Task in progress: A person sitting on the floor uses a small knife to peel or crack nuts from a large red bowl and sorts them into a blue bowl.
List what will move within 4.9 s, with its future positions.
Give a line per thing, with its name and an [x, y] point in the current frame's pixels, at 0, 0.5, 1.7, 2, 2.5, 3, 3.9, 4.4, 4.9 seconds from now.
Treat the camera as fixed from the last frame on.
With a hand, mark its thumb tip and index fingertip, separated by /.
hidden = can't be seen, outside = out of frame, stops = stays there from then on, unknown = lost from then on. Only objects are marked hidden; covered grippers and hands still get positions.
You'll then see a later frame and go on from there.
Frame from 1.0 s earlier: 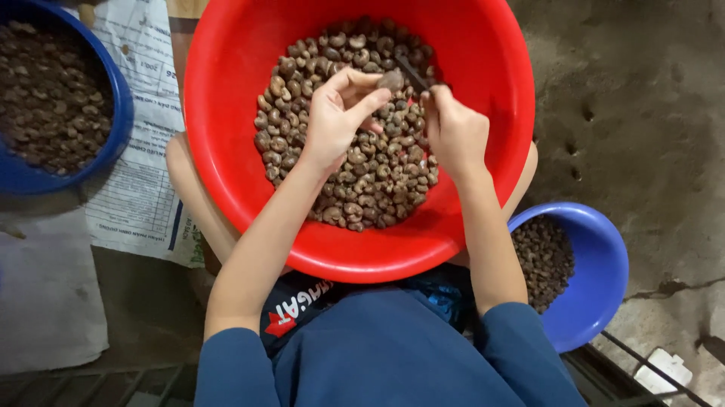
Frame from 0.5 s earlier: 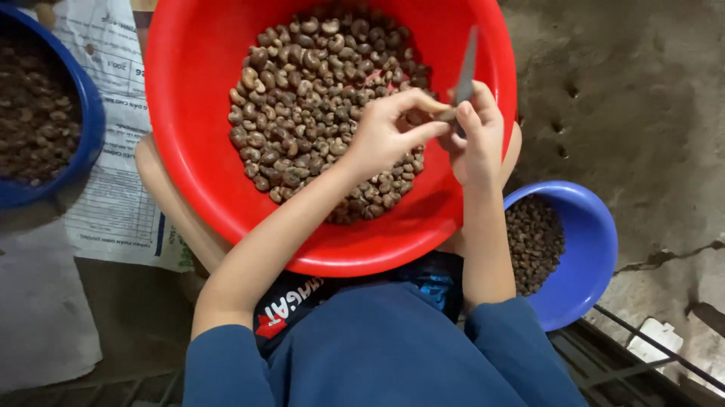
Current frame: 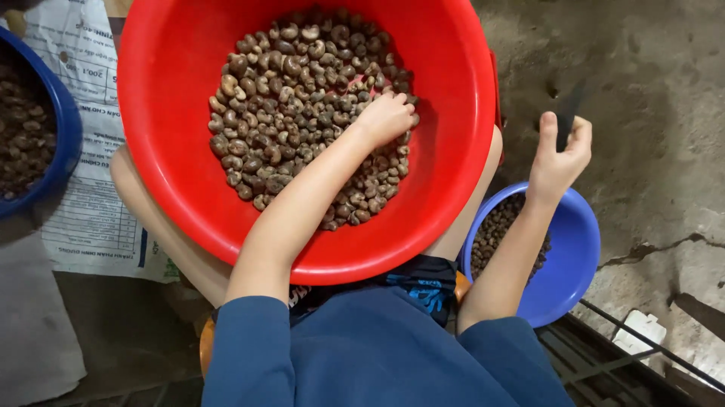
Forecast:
small dark knife: [568, 111] [424, 46] [358, 82] [362, 84] [367, 83] [353, 91] [344, 84] stops
brown cashew nut: hidden [377, 77] [331, 99] [342, 109] [339, 113] [301, 87] [332, 100] [325, 91] [318, 85]
left hand: [403, 120]/[404, 118] [376, 95]/[372, 78] [330, 112]/[335, 101] [346, 132]/[338, 103] [344, 126]/[339, 102] [307, 97]/[297, 80] [339, 117]/[333, 87] [329, 103]/[330, 97] [316, 95]/[325, 86]
right hand: [549, 113]/[554, 121] [422, 63]/[424, 58] [365, 97]/[359, 96] [349, 109]/[356, 95] [342, 113]/[352, 96] [359, 102]/[358, 86] [343, 112]/[344, 93] [354, 99]/[348, 98] [360, 100]/[358, 90]

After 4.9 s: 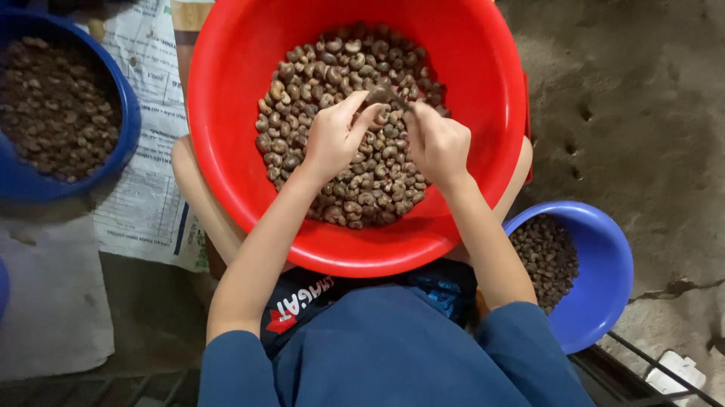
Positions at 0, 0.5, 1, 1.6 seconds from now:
small dark knife: [400, 102] [424, 87] [607, 130] [411, 54]
brown cashew nut: [378, 97] [410, 129] hidden hidden
left hand: [376, 106]/[383, 99] [412, 140]/[412, 117] [418, 155]/[421, 153] [370, 116]/[379, 102]
right hand: [412, 114]/[410, 105] [414, 122]/[417, 106] [584, 123]/[597, 134] [417, 74]/[420, 69]

